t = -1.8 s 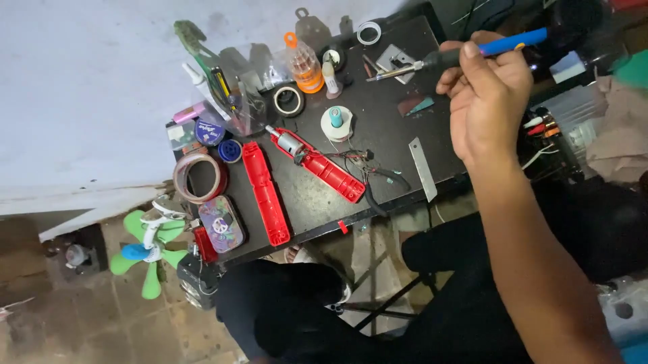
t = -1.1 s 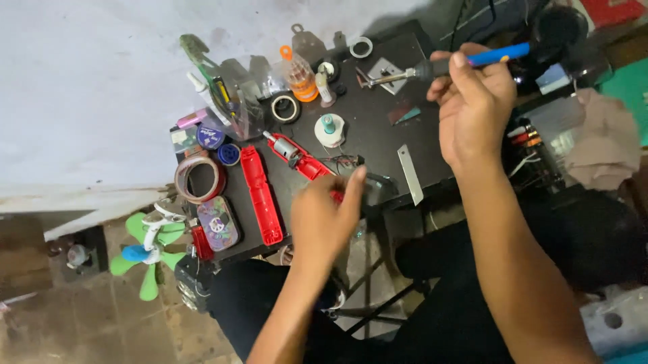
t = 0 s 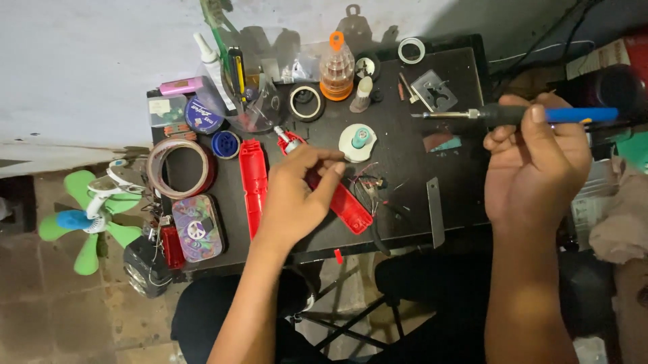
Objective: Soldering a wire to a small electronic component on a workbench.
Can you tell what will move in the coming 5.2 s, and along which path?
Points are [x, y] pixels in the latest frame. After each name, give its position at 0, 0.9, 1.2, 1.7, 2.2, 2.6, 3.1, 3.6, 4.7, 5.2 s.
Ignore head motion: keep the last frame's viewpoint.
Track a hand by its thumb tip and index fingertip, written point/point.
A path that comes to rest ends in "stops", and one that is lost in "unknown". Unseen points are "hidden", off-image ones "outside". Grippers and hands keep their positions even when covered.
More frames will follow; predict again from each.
blue-handled soldering iron: [511, 115] [507, 120] [486, 123] [477, 124] [473, 126] [465, 126] [460, 126] stops
thin silver solder wire piece: [348, 160] [380, 165] [353, 138] [353, 135] [357, 134] stops
left hand: [338, 167]/[347, 162] [372, 177]/[376, 172] [341, 145]/[343, 142] [341, 142]/[341, 136] [346, 137]/[346, 142] [348, 135]/[347, 135] stops
right hand: [531, 111]/[531, 100] [524, 115]/[529, 102] [500, 120]/[513, 105] [485, 119]/[498, 105] [482, 121]/[494, 107] [471, 120]/[481, 108] [464, 120]/[474, 110] stops

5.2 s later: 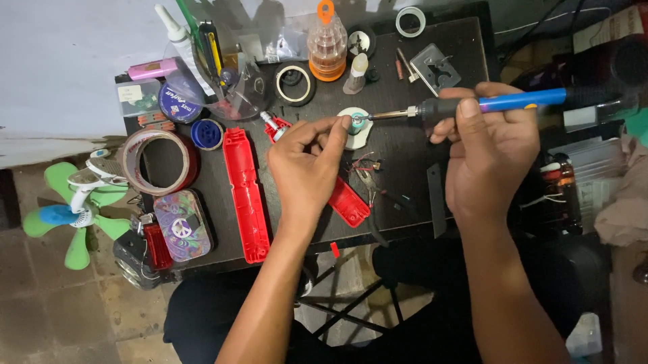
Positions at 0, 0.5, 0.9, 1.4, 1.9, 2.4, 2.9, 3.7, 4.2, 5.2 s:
blue-handled soldering iron: [461, 107] [460, 108] [461, 107] [461, 107] [462, 107] [481, 102] [490, 102] [490, 102] [495, 102] [517, 102]
thin silver solder wire piece: [355, 118] [355, 118] [355, 118] [355, 118] [354, 117] [366, 147] [364, 158] [367, 148] [343, 142] [391, 176]
left hand: [343, 120]/[344, 120] [345, 121]/[345, 121] [346, 122]/[346, 122] [345, 121]/[345, 121] [344, 120]/[344, 120] [354, 142]/[362, 158] [363, 166]/[347, 168] [353, 150]/[358, 149] [340, 148]/[333, 144] [408, 219]/[403, 186]
right hand: [465, 101]/[477, 90] [461, 101]/[475, 90] [463, 102]/[478, 89] [462, 101]/[475, 90] [466, 100]/[478, 90] [490, 95]/[498, 84] [500, 96]/[508, 83] [502, 95]/[510, 84] [508, 96]/[515, 83] [530, 96]/[541, 83]

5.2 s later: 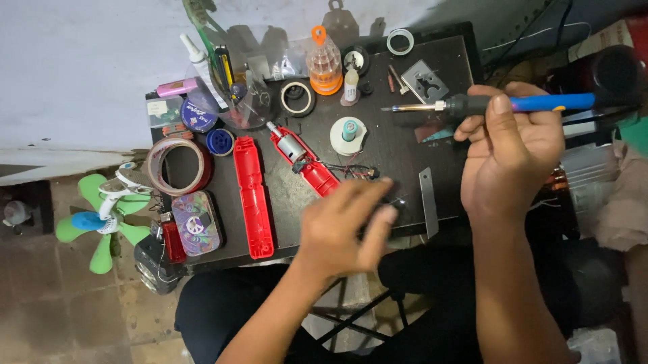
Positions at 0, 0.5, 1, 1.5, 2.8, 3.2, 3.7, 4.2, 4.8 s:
blue-handled soldering iron: [486, 105] [479, 105] [466, 108] [454, 114] [379, 151] [378, 148] [443, 130] [485, 86] [451, 104]
thin silver solder wire piece: [386, 176] [407, 190] stops
short black wire: hidden hidden hidden [344, 147] [346, 166] [346, 166] [340, 138] [342, 130] [344, 128]
left hand: [390, 209]/[387, 181] [347, 165]/[352, 167] [335, 140]/[338, 144] [335, 154]/[339, 158] [339, 164]/[344, 163] [341, 168]/[346, 165] [332, 145]/[335, 143] [334, 134]/[336, 134] [335, 131]/[339, 133]
right hand: [495, 100]/[506, 89] [490, 99]/[499, 89] [472, 102]/[485, 91] [451, 112]/[469, 99] [361, 155]/[374, 156] [358, 156]/[375, 155] [430, 128]/[450, 123] [486, 77]/[492, 72] [447, 93]/[449, 93]

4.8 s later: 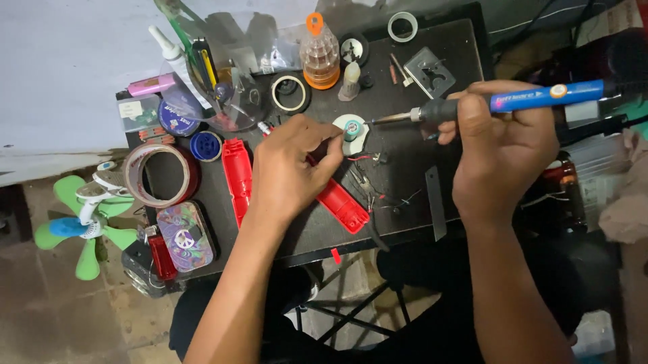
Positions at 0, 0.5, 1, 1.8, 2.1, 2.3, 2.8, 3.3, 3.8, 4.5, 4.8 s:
blue-handled soldering iron: [472, 106] [462, 108] [469, 105] [463, 109] [453, 110] stops
right hand: [467, 93]/[469, 93] [456, 93]/[463, 95] [466, 97]/[485, 86] [462, 113]/[478, 92] [451, 116]/[471, 87] [450, 114]/[471, 89] [445, 113]/[465, 92] [446, 107]/[465, 91] stops

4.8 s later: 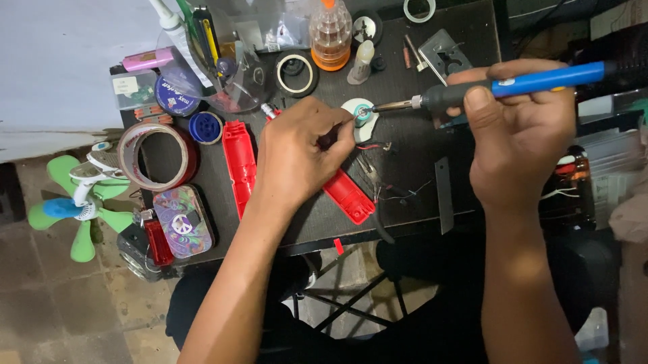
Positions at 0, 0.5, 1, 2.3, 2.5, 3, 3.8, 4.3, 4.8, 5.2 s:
right hand: [471, 90]/[496, 75] [474, 95]/[500, 79] [473, 89]/[499, 73] [480, 85]/[505, 76] [484, 85]/[511, 71] [478, 86]/[503, 75] [475, 84]/[498, 72] [471, 84]/[496, 73] [472, 88]/[494, 78] [473, 90]/[501, 75]

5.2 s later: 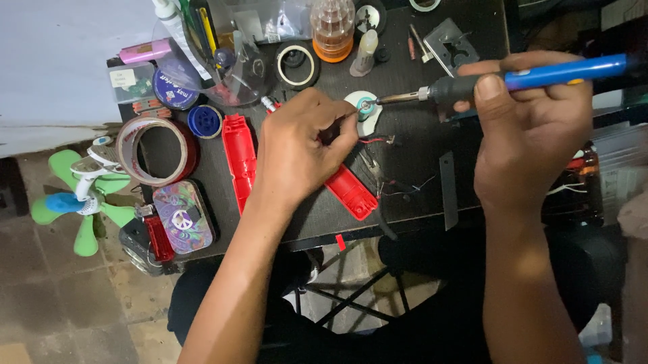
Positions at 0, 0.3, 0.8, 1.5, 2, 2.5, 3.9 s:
blue-handled soldering iron: [487, 85] [483, 85] [482, 84] [489, 84] [486, 86] [485, 86] [462, 116]
right hand: [482, 81]/[512, 65] [482, 78]/[506, 66] [477, 81]/[506, 66] [483, 76]/[511, 67] [482, 77]/[508, 69] [480, 77]/[509, 67] [474, 108]/[481, 113]

